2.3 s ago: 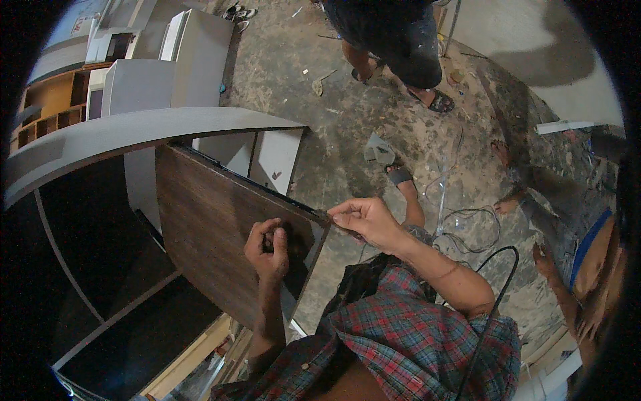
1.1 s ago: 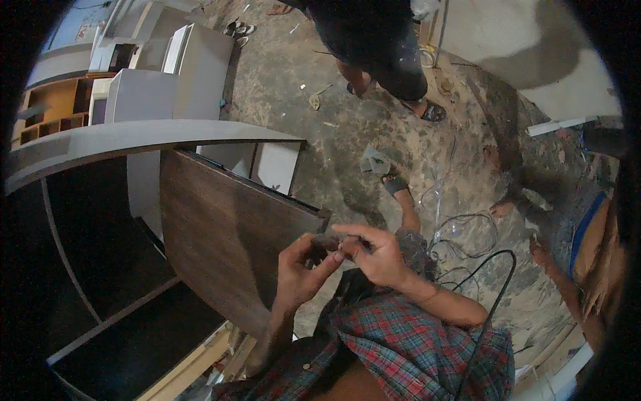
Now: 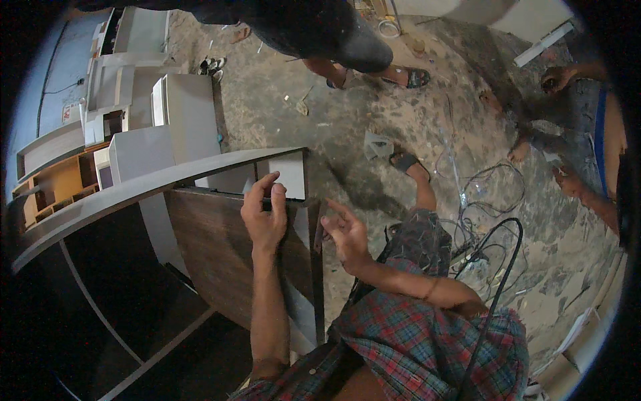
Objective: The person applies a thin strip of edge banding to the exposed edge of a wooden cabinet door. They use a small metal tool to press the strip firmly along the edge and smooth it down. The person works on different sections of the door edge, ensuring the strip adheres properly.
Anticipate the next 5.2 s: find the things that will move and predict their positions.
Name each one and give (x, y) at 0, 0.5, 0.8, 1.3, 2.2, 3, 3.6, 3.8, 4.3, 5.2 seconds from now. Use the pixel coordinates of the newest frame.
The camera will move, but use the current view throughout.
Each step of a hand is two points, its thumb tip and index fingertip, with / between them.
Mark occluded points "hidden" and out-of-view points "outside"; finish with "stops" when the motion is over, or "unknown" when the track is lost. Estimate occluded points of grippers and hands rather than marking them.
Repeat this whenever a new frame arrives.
small metal cutter blade: (319, 235) (319, 229) (320, 230) (320, 229) (336, 237) (321, 200) (322, 195) (323, 198) (311, 185) (240, 132)
left hand: (276, 185)/(273, 174) (277, 186)/(273, 175) (282, 186)/(278, 177) (280, 186)/(278, 179) (294, 205)/(287, 182) (221, 223)/(214, 209) (228, 236)/(222, 226) (231, 237)/(223, 227) (284, 196)/(255, 178) (339, 348)/(337, 341)
right hand: (325, 220)/(326, 202) (322, 221)/(323, 201) (325, 217)/(324, 201) (324, 221)/(323, 202) (339, 227)/(331, 204) (317, 196)/(307, 191) (321, 195)/(313, 193) (322, 197)/(315, 195) (309, 178)/(294, 167) (230, 131)/(231, 131)

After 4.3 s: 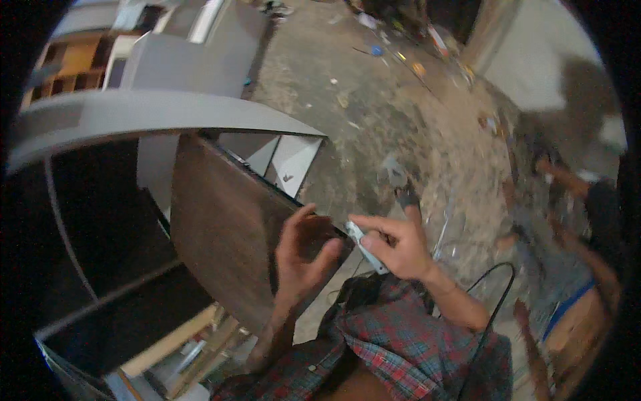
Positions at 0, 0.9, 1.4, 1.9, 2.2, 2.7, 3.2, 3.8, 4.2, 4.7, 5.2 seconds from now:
small metal cutter blade: (365, 246) (309, 135) (214, 128) (215, 134) (210, 131) (207, 125) (221, 139) (211, 137) (248, 159) (252, 168) (329, 222)
left hand: (335, 240)/(314, 206) (296, 347)/(294, 339) (438, 294)/(443, 286) (451, 274)/(454, 269) (449, 265)/(449, 263) (451, 255)/(452, 253) (395, 295)/(390, 282) (362, 300)/(355, 279) (358, 294)/(351, 269) stops
right hand: (366, 239)/(356, 218) (301, 130)/(298, 125) (217, 121)/(213, 121) (217, 125)/(212, 128) (213, 123)/(209, 124) (213, 123)/(208, 125) (218, 130)/(214, 133) (218, 134)/(213, 137) (246, 148)/(240, 153) (257, 161)/(250, 165) (316, 198)/(308, 203)

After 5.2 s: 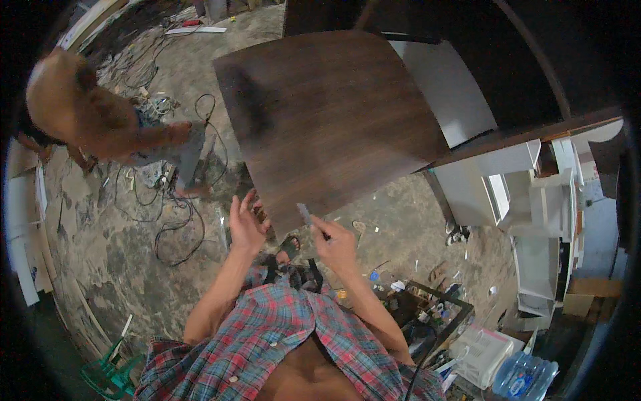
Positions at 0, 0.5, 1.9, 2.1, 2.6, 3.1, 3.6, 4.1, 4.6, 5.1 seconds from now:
small metal cutter blade: (306, 216) (402, 193) (365, 233) (365, 234) (363, 255) (337, 297) (338, 297) (286, 363) hidden hidden
left hand: (234, 197)/(255, 191) (238, 193)/(255, 195) (368, 194)/(367, 187) (344, 204)/(341, 198) (81, 128)/(75, 115) (169, 240)/(167, 243) (241, 206)/(244, 199) (318, 334)/(336, 321) outside/(316, 391) (296, 355)/(302, 342)
right hand: (330, 221)/(330, 210) (392, 200)/(399, 193) (364, 235)/(368, 233) (365, 237)/(368, 233) (365, 256)/(368, 253) (345, 295)/(347, 293) (338, 297)/(343, 294) (282, 362)/(283, 363) (178, 348)/(177, 342) (229, 369)/(227, 366)

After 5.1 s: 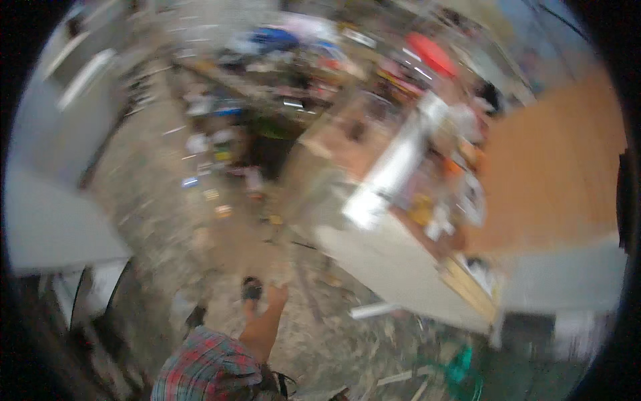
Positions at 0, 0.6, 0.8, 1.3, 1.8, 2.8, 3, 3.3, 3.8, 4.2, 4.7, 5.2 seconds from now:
small metal cutter blade: hidden (155, 297) (96, 306) (76, 288) (90, 284) (126, 277) (132, 282) (147, 258) (48, 255) (47, 255) (60, 274) (75, 311)
left hand: (311, 269)/(296, 259) (169, 365)/(159, 357) (154, 391)/(145, 389) (123, 387)/(123, 375) (104, 374)/(102, 372) (95, 344)/(90, 344) (67, 297)/(64, 297) (55, 275)/(54, 277) (155, 400)/(156, 400) (127, 377)/(127, 369) (125, 375)/(125, 367) (125, 373)/(122, 365)
right hand: (348, 347)/(348, 345) (156, 304)/(154, 290) (96, 309)/(95, 298) (74, 290)/(71, 279) (89, 284)/(88, 278) (120, 274)/(121, 264) (129, 280)/(130, 273) (139, 252)/(141, 244) (48, 254)/(48, 250) (51, 258)/(50, 257) (54, 264)/(54, 262) (79, 310)/(75, 308)

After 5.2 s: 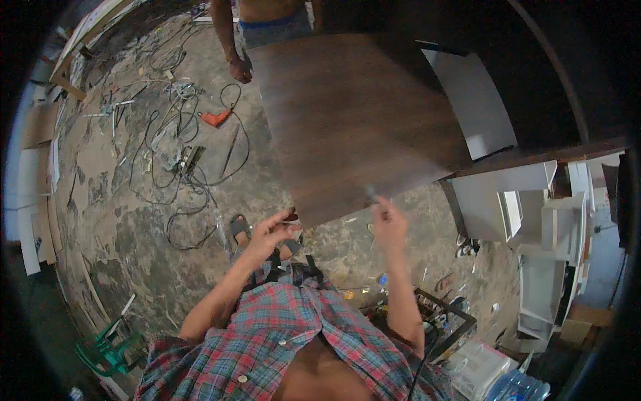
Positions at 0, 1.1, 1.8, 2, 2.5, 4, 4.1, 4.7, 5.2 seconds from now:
small metal cutter blade: (372, 195) (325, 205) (276, 36) (265, 49) (273, 67) (269, 69) (268, 72) (275, 78) (272, 74)
left hand: (291, 231)/(293, 211) (296, 189)/(297, 184) (232, 85)/(238, 83) (246, 74)/(253, 74) (264, 66)/(269, 77) (264, 70)/(269, 78) (264, 76)/(269, 84) (275, 79)/(281, 88) (276, 79)/(281, 86)
right hand: (372, 211)/(375, 201) (331, 205)/(333, 193) (276, 39)/(278, 37) (271, 42)/(270, 45) (278, 61)/(278, 66) (273, 58)/(272, 63) stops

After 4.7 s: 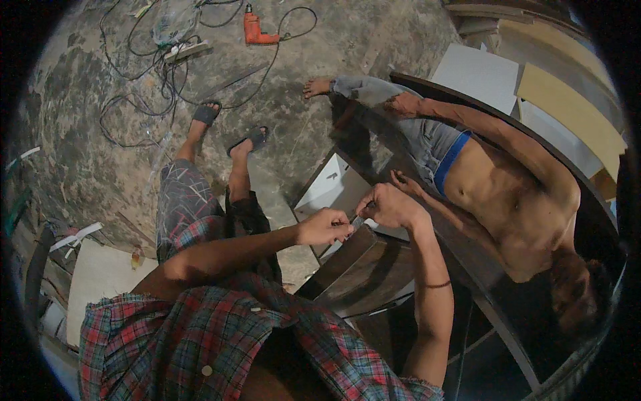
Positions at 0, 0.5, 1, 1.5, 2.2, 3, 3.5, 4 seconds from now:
small metal cutter blade: (354, 225) (358, 220) (366, 228) (403, 235) (381, 227) (377, 221) (369, 223) (378, 238)
left hand: (352, 228)/(346, 231) (353, 231)/(347, 232) (358, 237)/(349, 231) (358, 228)/(363, 212) (332, 187)/(334, 181) (367, 212)/(364, 212) (170, 124)/(171, 124) (175, 147)/(174, 145)
right hand: (369, 214)/(361, 212) (374, 217)/(366, 215) (381, 227)/(373, 224) (414, 239)/(411, 235) (393, 235)/(391, 228) (390, 223)/(390, 224) (381, 229)/(376, 221) (398, 246)/(392, 238)

